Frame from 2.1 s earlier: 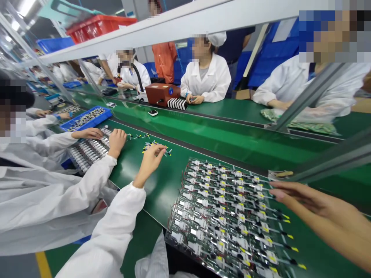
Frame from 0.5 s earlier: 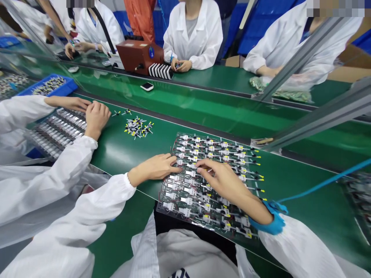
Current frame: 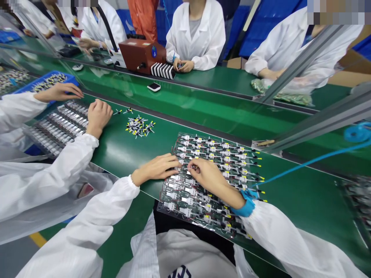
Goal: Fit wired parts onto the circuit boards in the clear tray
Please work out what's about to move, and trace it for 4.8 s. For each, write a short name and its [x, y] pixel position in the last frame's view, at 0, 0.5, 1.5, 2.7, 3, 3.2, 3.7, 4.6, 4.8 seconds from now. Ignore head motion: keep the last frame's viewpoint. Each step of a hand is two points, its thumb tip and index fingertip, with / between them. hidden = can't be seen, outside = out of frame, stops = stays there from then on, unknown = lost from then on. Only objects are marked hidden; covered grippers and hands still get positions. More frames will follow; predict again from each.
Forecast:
small wired part with yellow tip: [190, 168] [184, 167] [182, 168] [189, 172] stops
small wired part with yellow tip: hidden hidden hidden hidden hidden [152, 126] [191, 160] [206, 170] [205, 169]
left hand: [178, 172]/[181, 169] [179, 173]/[183, 167] [180, 173]/[182, 168] [151, 136]/[153, 131] [148, 131]/[150, 127] [152, 129]/[153, 130] [193, 153]/[186, 152] [173, 179]/[180, 181] [172, 178]/[179, 178]
right hand: [191, 168]/[188, 170] [187, 169]/[184, 170] [184, 170]/[181, 171] [219, 163]/[216, 162] [224, 163]/[220, 162] [225, 163]/[222, 162] [210, 168]/[207, 156] [206, 170]/[200, 170] [206, 169]/[200, 170]

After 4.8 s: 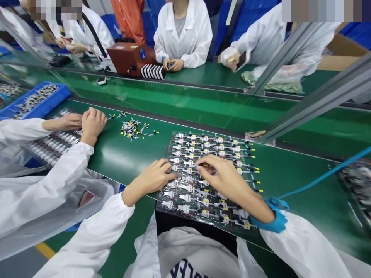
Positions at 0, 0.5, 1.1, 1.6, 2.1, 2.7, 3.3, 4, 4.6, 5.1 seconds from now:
small wired part with yellow tip: [198, 166] [219, 154] [183, 172] [179, 174] [179, 174] [177, 174] [177, 174] [183, 177] stops
small wired part with yellow tip: [154, 133] [154, 133] [154, 133] [154, 133] [154, 133] [154, 133] [154, 133] [153, 134] [177, 167] [183, 176]
left hand: [169, 177]/[176, 177] [174, 178]/[174, 178] [174, 179]/[178, 174] [174, 179]/[179, 174] [174, 179]/[179, 174] [175, 179]/[178, 174] [173, 179]/[178, 174] [151, 135]/[153, 131] [175, 169]/[176, 168] [175, 177]/[177, 175]
right hand: [199, 166]/[194, 167] [218, 154]/[217, 155] [184, 175]/[182, 177] [182, 176]/[179, 177] [181, 175]/[180, 177] [179, 175]/[178, 177] [181, 176]/[178, 175] [212, 163]/[209, 163] [190, 174]/[183, 160] [188, 177]/[185, 177]

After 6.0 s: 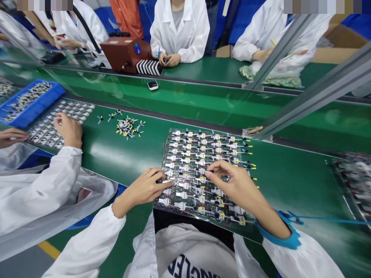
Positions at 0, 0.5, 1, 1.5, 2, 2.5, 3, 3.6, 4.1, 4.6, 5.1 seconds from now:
small wired part with yellow tip: [207, 172] [211, 165] [191, 177] [175, 182] [172, 182] stops
right hand: [207, 172]/[208, 174] [210, 166]/[205, 166] [191, 176]/[187, 178] [178, 182]/[175, 184] [176, 183]/[173, 185] [176, 183]/[174, 185] [175, 183]/[173, 185] [176, 184]/[174, 186] [175, 184]/[173, 186] [175, 183]/[173, 186] [175, 184]/[172, 181]

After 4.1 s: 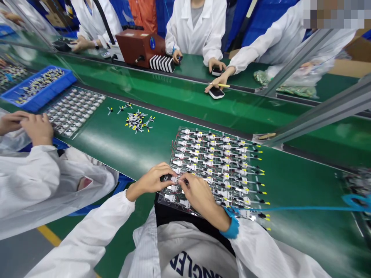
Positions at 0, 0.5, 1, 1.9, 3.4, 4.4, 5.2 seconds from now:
small wired part with yellow tip: [180, 179] [180, 179] [179, 180] [188, 180] stops
small wired part with yellow tip: hidden hidden hidden [142, 121] [208, 180] [203, 180] [191, 186]
left hand: [177, 183]/[177, 178] [177, 184]/[177, 179] [175, 184]/[178, 178] [145, 129]/[149, 128] [160, 186]/[174, 187] [174, 188]/[179, 187] [173, 188]/[179, 188]
right hand: [181, 181]/[179, 183] [181, 180]/[179, 183] [182, 181]/[179, 178] [222, 170]/[217, 170] [208, 180]/[202, 180] [204, 180]/[199, 182] [194, 185]/[191, 188]

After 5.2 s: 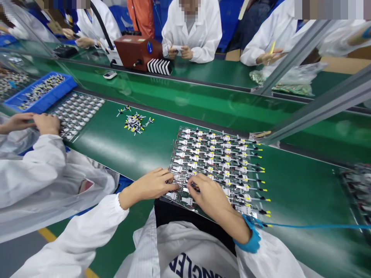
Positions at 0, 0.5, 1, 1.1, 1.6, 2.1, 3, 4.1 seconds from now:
small wired part with yellow tip: [189, 185] [181, 185] [180, 185] [180, 185] [180, 185] [179, 186] [176, 184] [184, 189]
left hand: [171, 188]/[177, 188] [174, 191]/[178, 184] [174, 192]/[179, 186] [175, 191]/[179, 185] [174, 190]/[179, 185] [175, 190]/[179, 185] [176, 190]/[179, 185] [131, 132]/[134, 130]
right hand: [192, 184]/[188, 188] [185, 186]/[180, 187] [183, 187]/[180, 190] [182, 188]/[180, 191] [182, 188]/[179, 190] [182, 188]/[179, 191] [181, 187]/[179, 190] [202, 186]/[199, 184]

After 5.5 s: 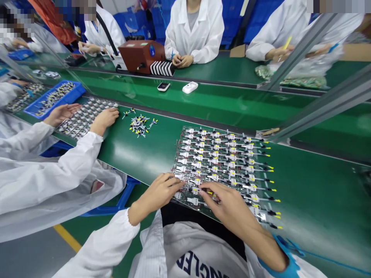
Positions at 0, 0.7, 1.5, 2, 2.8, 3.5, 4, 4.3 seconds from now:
small wired part with yellow tip: [202, 190] [207, 190] [190, 211] [190, 202] [183, 198] stops
left hand: [177, 189]/[185, 185] [167, 196]/[179, 196] [175, 203]/[178, 195] [176, 198]/[182, 192] stops
right hand: [202, 190]/[198, 190] [204, 190]/[200, 190] [191, 212]/[186, 214] [191, 202]/[187, 204] [186, 197]/[184, 200] stops

